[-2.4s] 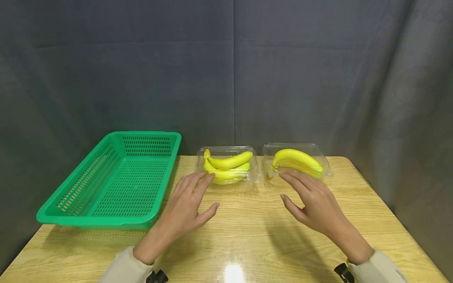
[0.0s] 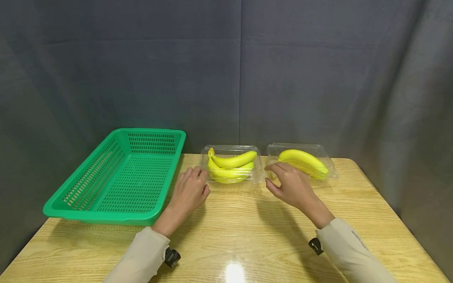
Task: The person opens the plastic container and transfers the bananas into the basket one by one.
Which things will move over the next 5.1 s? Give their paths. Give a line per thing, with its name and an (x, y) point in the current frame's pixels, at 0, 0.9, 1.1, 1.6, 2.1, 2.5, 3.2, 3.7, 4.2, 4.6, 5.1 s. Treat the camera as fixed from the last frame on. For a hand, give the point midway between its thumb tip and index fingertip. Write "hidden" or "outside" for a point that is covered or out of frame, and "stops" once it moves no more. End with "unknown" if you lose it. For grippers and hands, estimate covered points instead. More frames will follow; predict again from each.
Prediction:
right hand: (265, 172) (263, 176) (263, 177) (261, 178) (261, 179) (261, 179) (262, 180) (264, 183) stops

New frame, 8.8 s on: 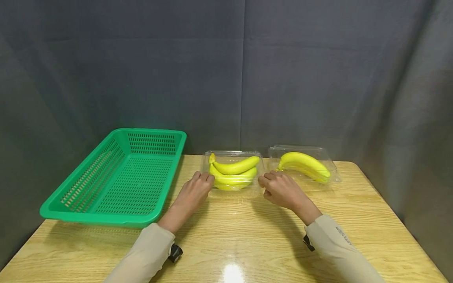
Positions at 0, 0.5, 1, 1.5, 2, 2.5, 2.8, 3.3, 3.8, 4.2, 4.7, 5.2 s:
left hand: (209, 179) (209, 178) (210, 178) (211, 176) (211, 172) (210, 166) (210, 163) (210, 156) (209, 151) (208, 147) (207, 142) (206, 140)
right hand: (268, 185) (267, 183) (264, 181) (263, 178) (263, 175) (264, 169) (265, 165) (267, 159) (267, 155) (267, 150) (268, 145) (269, 142)

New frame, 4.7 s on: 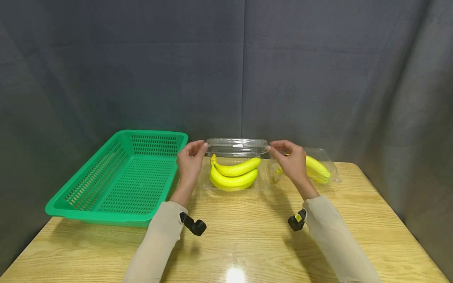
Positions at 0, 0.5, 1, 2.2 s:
left hand: (208, 143) (207, 141) (207, 138) (207, 131)
right hand: (268, 146) (269, 143) (269, 141) (268, 134)

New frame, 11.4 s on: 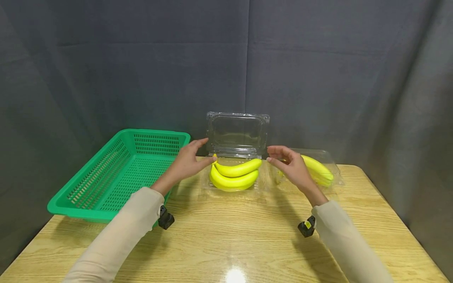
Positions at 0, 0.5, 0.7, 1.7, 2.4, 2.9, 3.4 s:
left hand: (214, 148) (220, 152) (222, 153) (231, 159) (234, 162) (236, 164) (239, 168)
right hand: (266, 153) (266, 162) (266, 165) (262, 174) (260, 176) stops

